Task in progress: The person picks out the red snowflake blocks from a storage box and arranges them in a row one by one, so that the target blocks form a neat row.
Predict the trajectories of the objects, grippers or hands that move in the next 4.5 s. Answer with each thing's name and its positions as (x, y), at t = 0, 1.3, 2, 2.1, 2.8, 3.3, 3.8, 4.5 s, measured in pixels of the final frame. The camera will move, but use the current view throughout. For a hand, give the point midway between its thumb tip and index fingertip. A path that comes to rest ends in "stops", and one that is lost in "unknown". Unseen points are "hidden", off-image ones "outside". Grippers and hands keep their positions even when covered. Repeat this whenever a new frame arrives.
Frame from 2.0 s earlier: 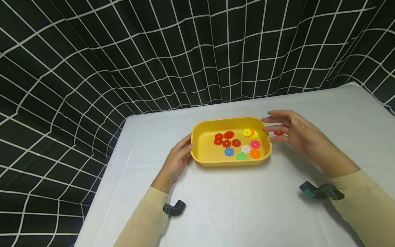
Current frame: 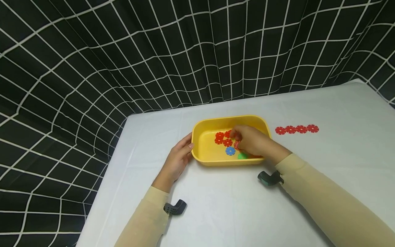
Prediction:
red snowflake block: (237, 145) (239, 125) (282, 112) (287, 113) (326, 122) (325, 126) stops
right hand: (237, 143) (244, 122) (285, 107) (291, 107) (333, 115) (332, 120) (333, 120) (336, 116)

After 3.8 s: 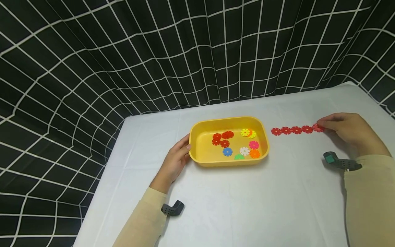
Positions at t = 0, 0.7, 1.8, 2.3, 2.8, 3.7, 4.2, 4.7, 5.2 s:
right hand: (327, 121) (329, 117) (307, 99) (278, 96) (250, 106) (225, 124) (230, 139) (234, 140) (232, 134)

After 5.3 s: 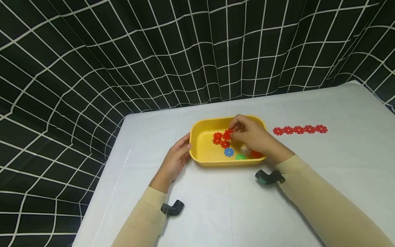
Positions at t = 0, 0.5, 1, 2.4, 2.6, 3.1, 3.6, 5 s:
red snowflake block: (229, 133) (232, 129) (251, 127) (333, 124) (332, 126) (332, 128) (333, 128) hidden
right hand: (234, 132) (236, 128) (256, 126) (342, 119) (344, 120) (343, 123) (346, 121) (306, 109)

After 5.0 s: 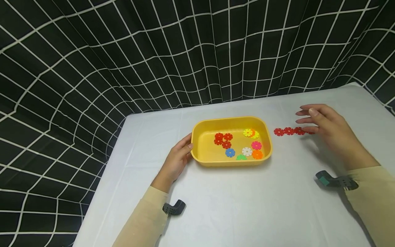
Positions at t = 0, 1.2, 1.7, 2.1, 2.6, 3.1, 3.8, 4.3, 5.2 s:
red snowflake block: (228, 137) (228, 137) (228, 137) (228, 137) (228, 137) (231, 138) (229, 130) (237, 126) (276, 126)
right hand: (307, 110) (254, 122) (231, 118) (225, 122) (228, 137) (232, 139) (233, 129) (241, 124) (280, 123)

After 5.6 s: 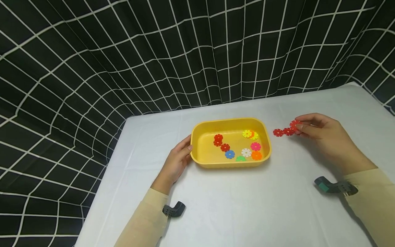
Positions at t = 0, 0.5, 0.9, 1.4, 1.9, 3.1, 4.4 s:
red snowflake block: (295, 126) (323, 121) (340, 123) (344, 127) (344, 128) hidden (343, 129)
right hand: (299, 124) (327, 119) (347, 118) (359, 123) (360, 122) (324, 111) (240, 121)

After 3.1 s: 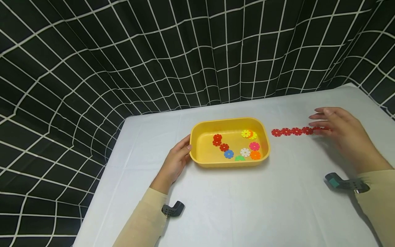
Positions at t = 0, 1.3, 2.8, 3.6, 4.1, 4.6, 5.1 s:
red snowflake block: (224, 148) (224, 148) (226, 146) (223, 142) (245, 131) (276, 127) (309, 118)
right hand: (322, 112) (240, 121) (226, 144) (226, 139) (248, 128) (279, 123) (313, 116)

